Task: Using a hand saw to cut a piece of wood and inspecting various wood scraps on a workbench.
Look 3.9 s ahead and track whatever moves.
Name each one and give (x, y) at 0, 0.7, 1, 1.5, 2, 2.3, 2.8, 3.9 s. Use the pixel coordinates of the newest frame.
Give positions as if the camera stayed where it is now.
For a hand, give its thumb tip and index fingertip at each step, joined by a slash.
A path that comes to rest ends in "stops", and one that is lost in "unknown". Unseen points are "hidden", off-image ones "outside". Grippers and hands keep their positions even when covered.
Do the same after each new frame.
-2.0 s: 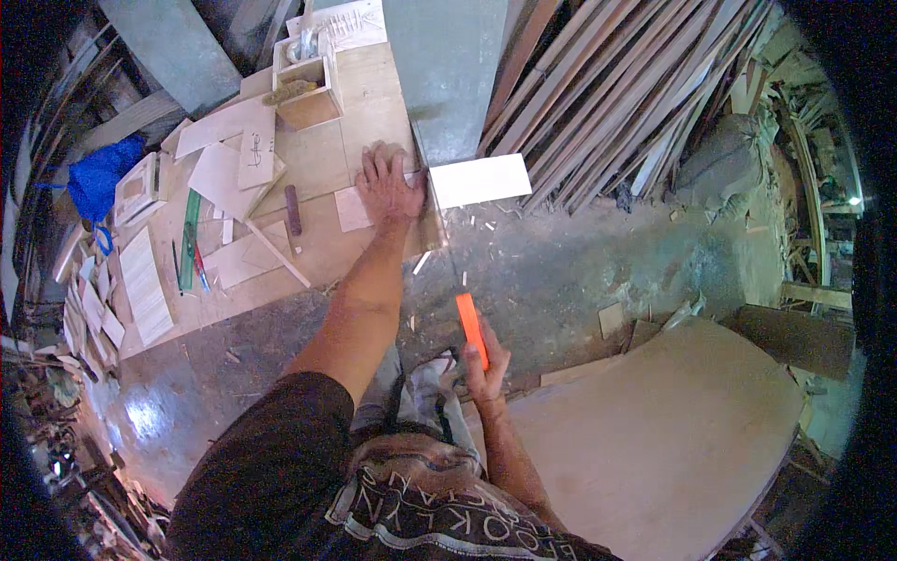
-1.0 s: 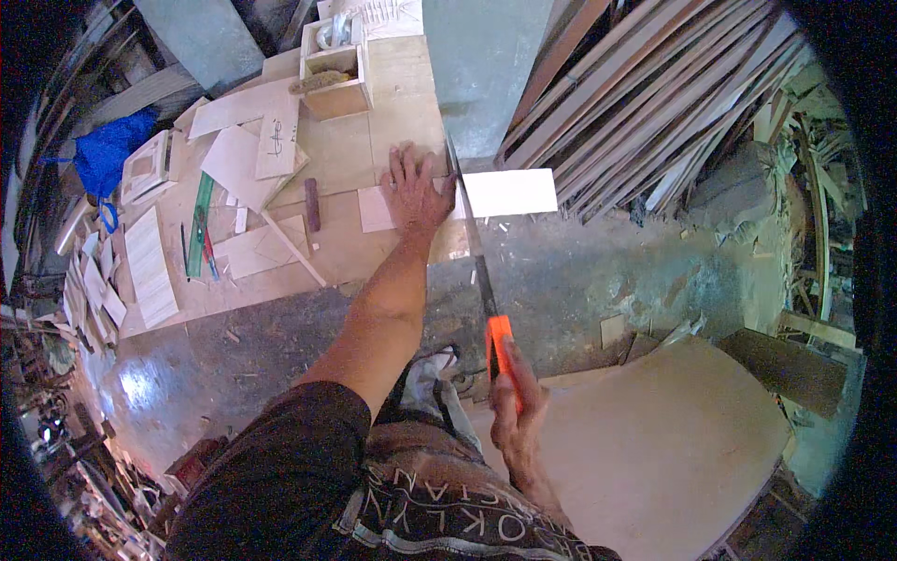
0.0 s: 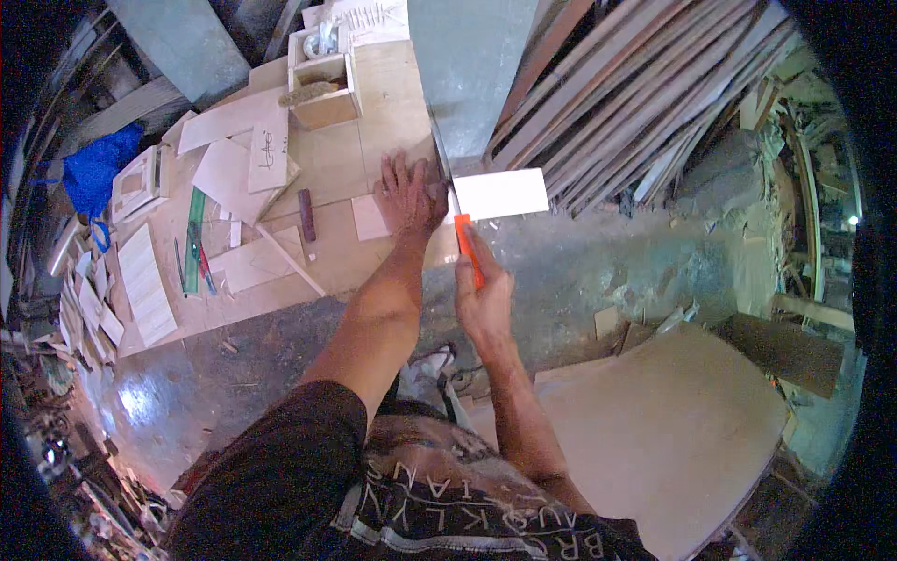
hand saw with orange handle: (455, 199) (456, 217) (463, 253) (461, 248) (464, 211) (471, 267) (474, 235) (503, 295)
left hand: (436, 182)/(415, 158) (427, 176)/(405, 153) (423, 176)/(401, 154) (425, 172)/(404, 147) (434, 173)/(414, 149) (427, 175)/(404, 151) (434, 173)/(414, 149) (422, 234)/(409, 200)
right hand: (466, 268)/(471, 241) (477, 290)/(478, 262) (488, 334)/(489, 300) (485, 319)/(485, 282) (489, 287)/(486, 263) (491, 332)/(493, 297) (485, 303)/(488, 270) (550, 405)/(556, 367)

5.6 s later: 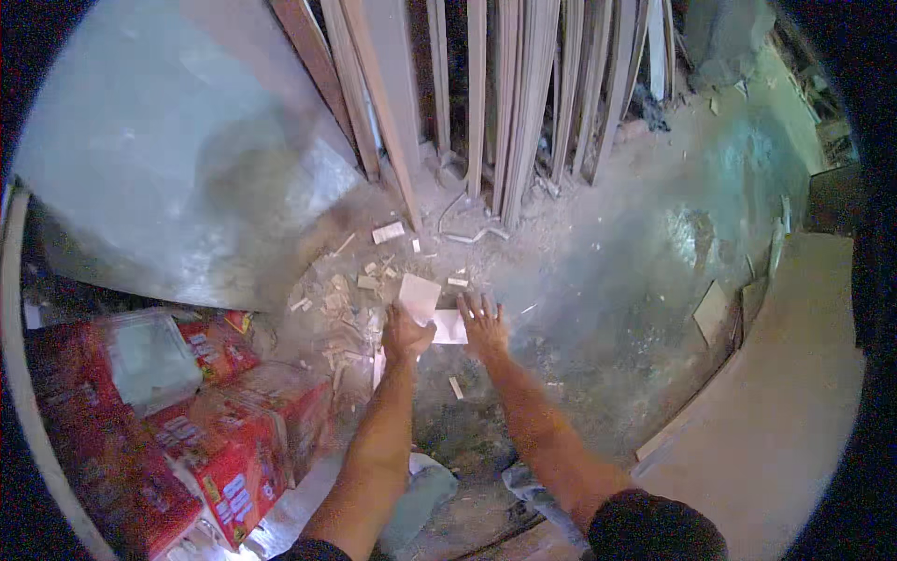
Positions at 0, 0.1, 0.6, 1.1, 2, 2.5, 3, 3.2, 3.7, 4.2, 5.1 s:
rectangular plywood strip: (416, 300) (410, 297) (449, 295) hidden hidden hidden hidden hidden hidden (119, 544) hidden
rectangular plywood strip: (455, 327) (448, 331) (517, 254) hidden hidden hidden hidden hidden hidden (115, 547) hidden
left hand: (432, 328)/(400, 305) (428, 318)/(397, 297) (435, 292)/(464, 274) unknown
right hand: (472, 341)/(466, 297) (468, 347)/(462, 306) (500, 327)/(541, 267) unknown

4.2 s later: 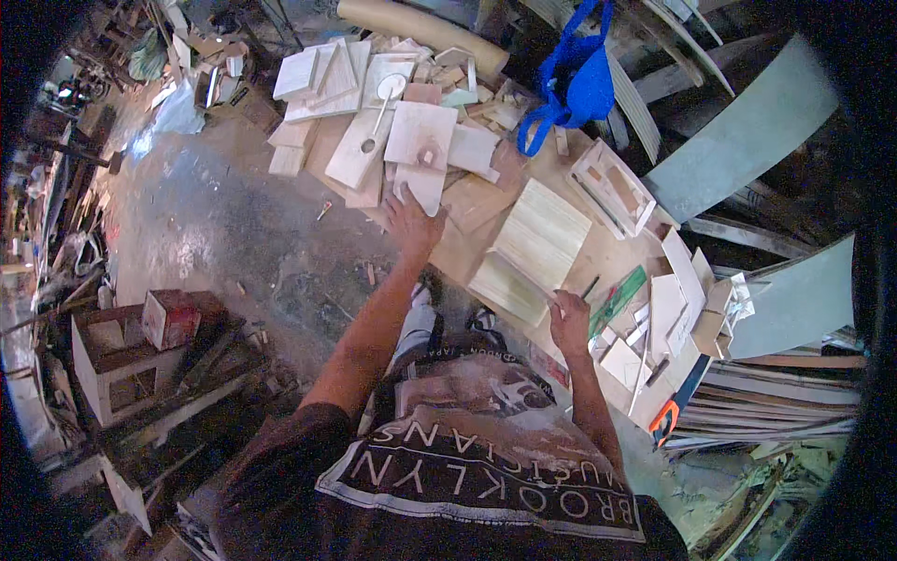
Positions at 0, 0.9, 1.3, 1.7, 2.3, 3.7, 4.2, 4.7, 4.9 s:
rectangular plywood strip: (526, 276) (542, 277) (550, 295) (554, 309) (560, 289) (508, 299) (508, 298) (517, 285) (510, 288)
rectangular plywood strip: (526, 275) (542, 277) (550, 295) (554, 309) (560, 289) (508, 298) (510, 294) (518, 283) (511, 287)
pale rectangular wood scrap: (419, 188) (460, 212) (482, 130) (506, 134) stops
square plywood scrap: (471, 149) (471, 149) (470, 142) (470, 137) (477, 115) (448, 231) stops
left hand: (446, 212)/(409, 188) (440, 206)/(463, 205) (461, 150)/(451, 134) (457, 155)/(463, 138) (454, 112)/(457, 107) (436, 264)/(427, 254) (458, 284)/(468, 274) (475, 272)/(477, 265) (466, 273)/(470, 263)
right hand: (554, 305)/(555, 295) (557, 320)/(563, 307) (564, 335)/(571, 321) (561, 345)/(568, 337) (569, 328)/(577, 318) (548, 326)/(546, 313) (541, 314)/(548, 304) (544, 310)/(554, 298) (542, 318)/(547, 305)

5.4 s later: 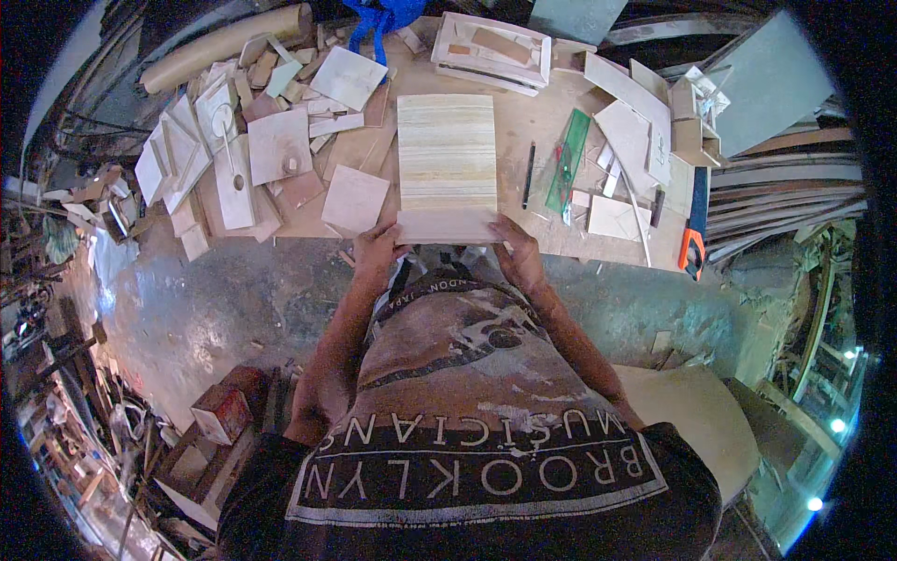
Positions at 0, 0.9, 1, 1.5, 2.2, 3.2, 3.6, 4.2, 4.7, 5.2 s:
rectangular plywood strip: (447, 227) (455, 234) (451, 235) (451, 228) (458, 190) (451, 189) (449, 188) (448, 187) (434, 177) (453, 187)
rectangular plywood strip: (447, 227) (455, 234) (451, 235) (451, 228) (458, 190) (451, 189) (449, 188) (448, 187) (434, 177) (456, 186)
left hand: (397, 227)/(398, 222) (407, 243)/(408, 237) (405, 243)/(407, 236) (400, 235)/(399, 216) (402, 189)/(398, 174) (411, 212)/(403, 188) (413, 207)/(405, 191) (408, 201)/(395, 182) (391, 191)/(390, 174) (402, 192)/(391, 157)
right hand: (497, 244)/(491, 223) (502, 237)/(513, 216) (498, 241)/(506, 220) (498, 238)/(502, 215) (520, 221)/(512, 211) (459, 213)/(451, 176) (457, 211)/(451, 178) (452, 215)/(444, 179) (476, 192)/(483, 150) (507, 213)/(527, 156)

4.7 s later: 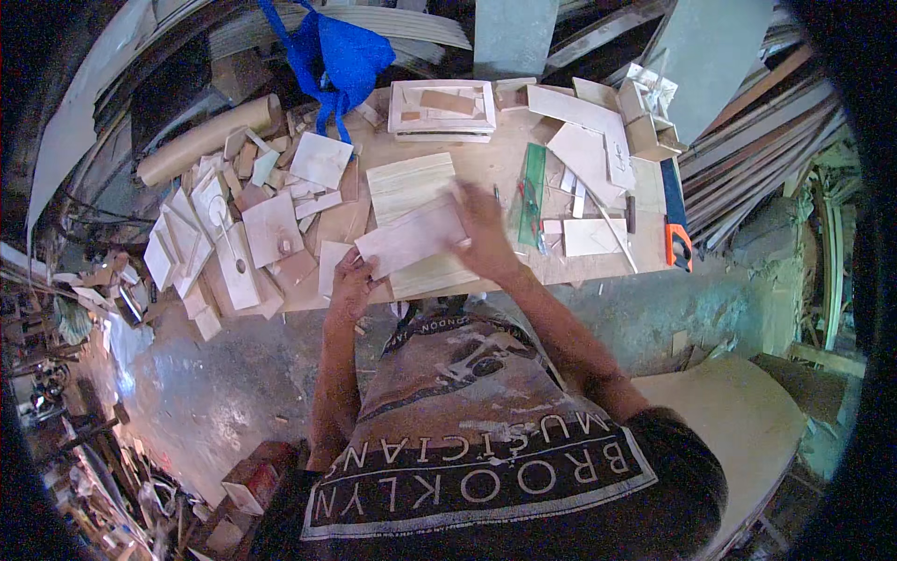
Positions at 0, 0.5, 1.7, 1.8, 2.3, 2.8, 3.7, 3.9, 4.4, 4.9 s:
rectangular plywood strip: (411, 237) (426, 243) (441, 296) (439, 297) (440, 292) (439, 291) (437, 288) (439, 257) (440, 236) (459, 260)
rectangular plywood strip: (411, 237) (428, 242) (441, 296) (439, 297) (440, 292) (439, 291) (437, 288) (439, 257) (440, 236) (459, 260)
left hand: (376, 257)/(374, 241) (383, 256)/(369, 226) (405, 306)/(397, 288) (404, 304)/(398, 290) (401, 292)/(398, 285) (405, 301)/(400, 292) (401, 291)/(390, 275) (396, 271)/(380, 256) (385, 252)/(370, 229) (443, 252)/(439, 225)
right hand: (449, 243)/(446, 204) (476, 257)/(485, 201) (483, 281)/(482, 271) (481, 281)/(481, 271) (483, 273)/(477, 271) (481, 271)/(477, 272) (481, 270)/(479, 268) (495, 245)/(501, 224) (503, 236)/(511, 210) (459, 301)/(494, 236)

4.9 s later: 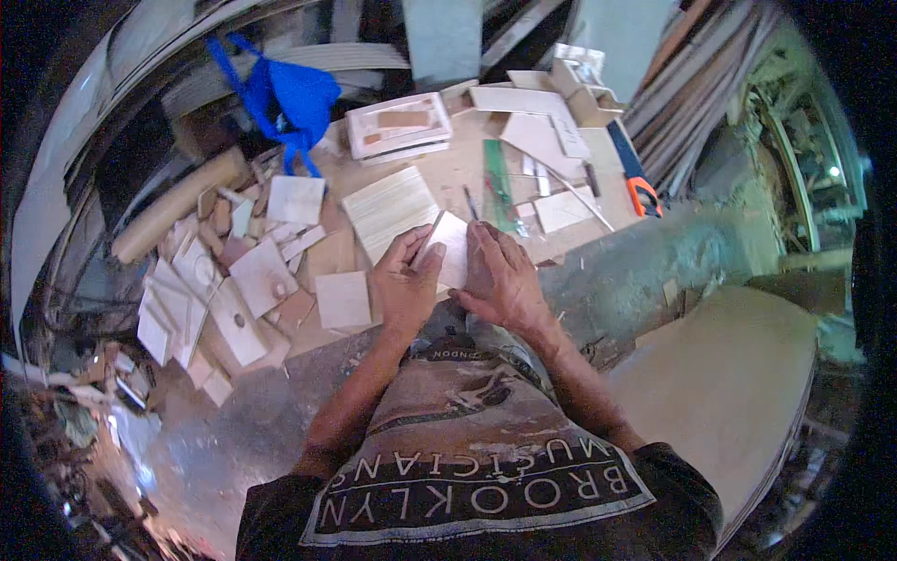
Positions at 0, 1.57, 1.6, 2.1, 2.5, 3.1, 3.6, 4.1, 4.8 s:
rectangular plywood strip: (455, 254) (682, 226) (678, 222) (653, 198) (646, 187) (636, 193) (629, 228) (585, 239) (471, 317)
rectangular plywood strip: (455, 254) (682, 226) (678, 222) (653, 198) (646, 187) (636, 191) (629, 227) (585, 239) (473, 315)
black pen: (469, 203) (469, 203) (469, 203) (469, 203) (469, 203) (469, 203) (469, 203) (469, 203) (474, 225)
left hand: (440, 250)/(429, 227) (683, 232)/(678, 192) (678, 229)/(673, 188) (636, 199)/(622, 176) (621, 190)/(604, 176) (618, 207)/(599, 198) (619, 237)/(610, 232) (601, 249)/(591, 241) (483, 301)/(473, 297)
right hand: (465, 293)/(482, 223) (680, 251)/(687, 207) (677, 248)/(684, 203) (649, 223)/(649, 179) (649, 205)/(649, 164) (662, 191)/(651, 180) (646, 218)/(636, 214) (605, 223)/(594, 222) (464, 216)/(456, 215)

